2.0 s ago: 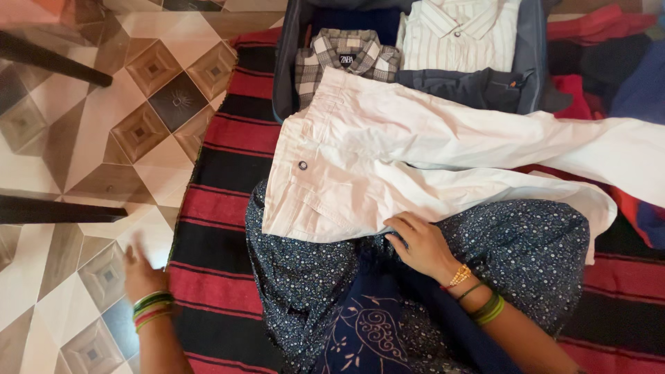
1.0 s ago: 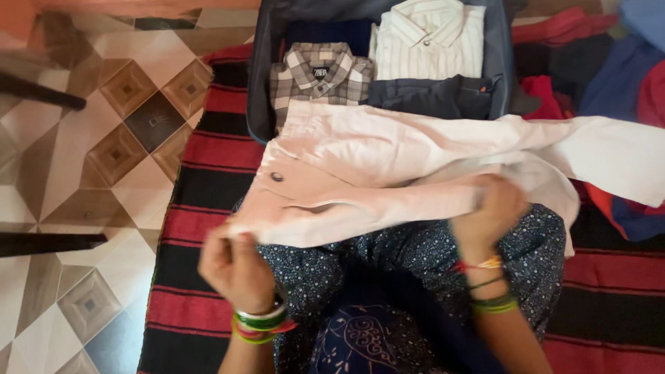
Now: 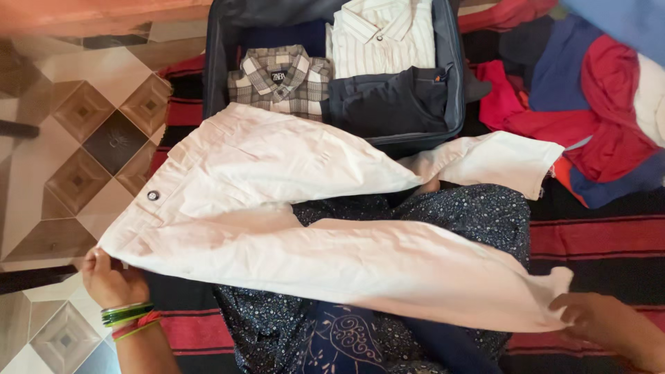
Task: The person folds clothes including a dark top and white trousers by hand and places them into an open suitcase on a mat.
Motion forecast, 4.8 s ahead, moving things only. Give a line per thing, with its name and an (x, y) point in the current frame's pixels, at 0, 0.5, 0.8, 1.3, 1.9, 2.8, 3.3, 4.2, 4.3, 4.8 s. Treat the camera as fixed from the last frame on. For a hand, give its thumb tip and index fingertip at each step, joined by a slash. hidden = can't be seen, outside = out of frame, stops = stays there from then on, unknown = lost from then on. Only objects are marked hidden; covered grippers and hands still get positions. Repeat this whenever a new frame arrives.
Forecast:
white trousers: (301, 192) (294, 197) (306, 216) (316, 220) (330, 235) (353, 228) (343, 259) (391, 261) (392, 267) (379, 264)
left hand: (96, 243)/(103, 246) (161, 250)/(120, 246) (162, 240)/(145, 221) (245, 199)/(215, 169) (320, 197)/(319, 193) (158, 238)/(157, 244) (204, 282)/(196, 263) (225, 313)/(216, 297) (228, 310)/(226, 295) (221, 228)/(215, 224)
right hand: (558, 318)/(548, 297) (518, 303)/(524, 295) (553, 225)/(561, 210) (377, 180)/(385, 162) (376, 249)/(367, 233) (591, 211)/(601, 196) (499, 271)/(505, 235) (545, 241)/(556, 229) (532, 240)/(540, 223) (363, 228)/(367, 199)

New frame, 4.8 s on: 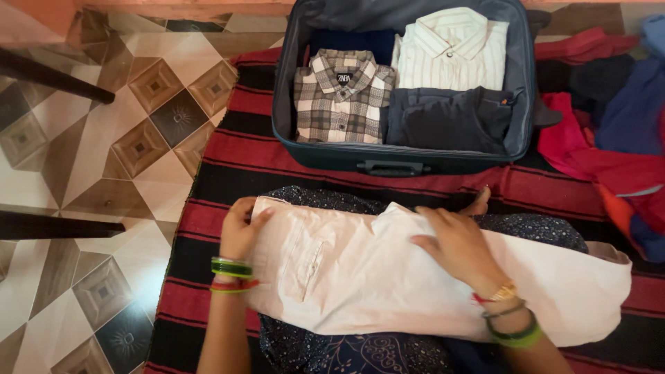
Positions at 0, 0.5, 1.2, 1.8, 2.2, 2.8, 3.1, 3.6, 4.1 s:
white trousers: (421, 278) (425, 278) (412, 233) (416, 237) (421, 240) (416, 249) (426, 249) (426, 254) (428, 218)
left hand: (270, 210)/(264, 205) (286, 211)/(285, 209) (252, 215)/(252, 214) (265, 253)/(265, 247) (261, 277)/(253, 268) (227, 260)/(228, 259) (237, 255)/(223, 251) (244, 258)/(240, 258) (177, 222)/(170, 227)
right hand: (413, 239)/(421, 211) (395, 226)/(421, 233) (384, 180)/(396, 177) (465, 212)/(487, 190) (581, 296)/(590, 309) (634, 298)/(620, 283) (636, 308)/(627, 294) (662, 303)/(630, 281) outside/(656, 300)

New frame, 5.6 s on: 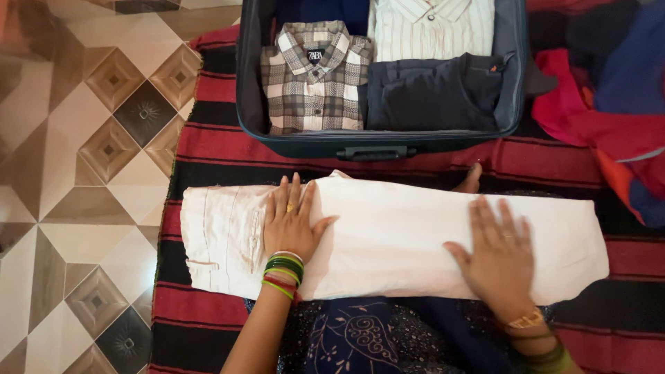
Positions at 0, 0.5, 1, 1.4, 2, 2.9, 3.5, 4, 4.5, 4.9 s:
left hand: (334, 215)/(308, 178) (329, 218)/(305, 181) (338, 269)/(309, 226) (316, 259)/(281, 223) stops
right hand: (447, 242)/(475, 203) (561, 221)/(569, 199) (498, 227)/(532, 200) (501, 232)/(532, 203) (498, 229)/(532, 206) stops

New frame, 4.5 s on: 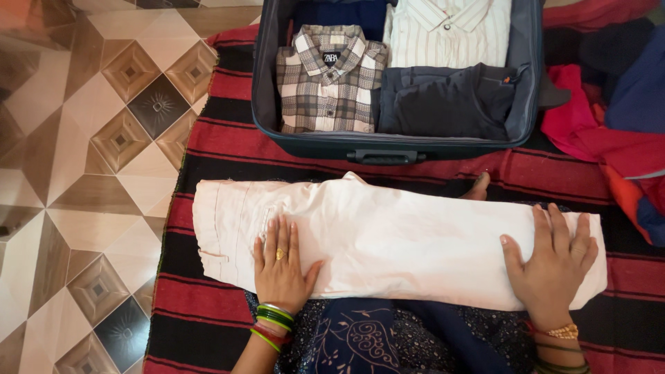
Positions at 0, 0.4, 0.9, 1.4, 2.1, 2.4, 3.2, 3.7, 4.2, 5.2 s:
white trousers: (401, 245) (401, 245) (401, 246) (402, 246) (400, 247) (398, 247) (395, 247) (394, 248) (389, 252) (391, 254)
left hand: (320, 259)/(289, 222) (321, 259)/(290, 222) (321, 259)/(290, 222) (321, 259)/(290, 223) (321, 261)/(290, 223) (320, 261)/(290, 224) (320, 263)/(289, 226) (367, 249)/(340, 209) (366, 253)/(340, 211) (368, 254)/(343, 212)
right hand: (504, 238)/(538, 214) (504, 238)/(538, 215) (504, 239)/(539, 214) (505, 238)/(539, 214) (504, 237)/(538, 213) (503, 240)/(537, 215) (503, 241)/(536, 213) (493, 246)/(531, 215) (572, 238)/(585, 223) (605, 257)/(607, 239)

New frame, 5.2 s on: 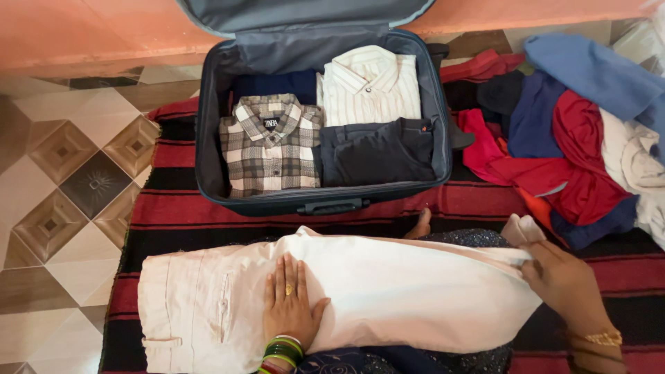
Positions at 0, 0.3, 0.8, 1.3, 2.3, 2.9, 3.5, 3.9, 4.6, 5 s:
white trousers: (348, 293) (347, 291) (353, 290) (349, 289) (357, 287) (376, 294) (359, 291) (361, 292) (361, 295) (352, 294)
left hand: (326, 297)/(297, 258) (327, 294)/(295, 259) (328, 295)/(298, 257) (326, 295)/(298, 259) (322, 294)/(293, 258) (328, 296)/(300, 257) (256, 288)/(211, 260) (207, 284)/(169, 267) (178, 279)/(182, 300) (168, 285)/(140, 306)
right hand: (526, 263)/(524, 247) (526, 243)/(524, 232) (556, 214)/(544, 209) (541, 274)/(524, 290) (558, 263)/(544, 249) (618, 315)/(631, 311) (482, 283)/(516, 261) (502, 270)/(524, 251) (501, 268)/(519, 250) (496, 267)/(520, 250)

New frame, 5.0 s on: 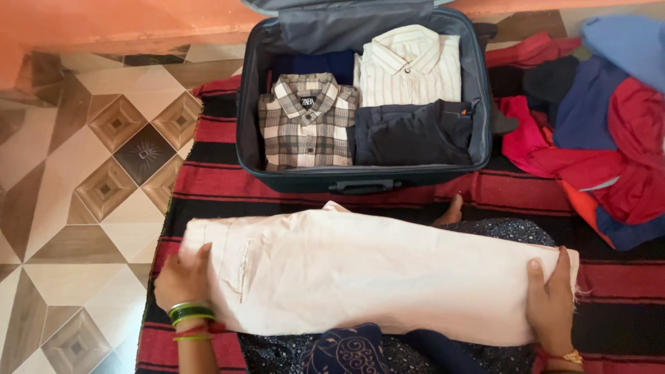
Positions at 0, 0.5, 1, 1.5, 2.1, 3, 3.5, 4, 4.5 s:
white trousers: (379, 275) (384, 272) (372, 276) (373, 273) (369, 274) (361, 272) (382, 268) (380, 264) (372, 263)
left hand: (208, 249)/(184, 265) (305, 248)/(252, 222) (288, 246)/(239, 221) (465, 329)/(471, 253) (441, 242)/(481, 250) (465, 284)/(470, 266) (622, 348)/(611, 323) (507, 308)/(511, 285) (494, 282)/(491, 257)
right hand: (535, 263)/(564, 248) (475, 273)/(532, 248) (557, 316)/(542, 323) (572, 304)/(564, 287) (540, 330)/(531, 313) (578, 327)/(594, 284) (463, 346)/(477, 332) (510, 289)/(540, 251) (519, 279)/(536, 250)

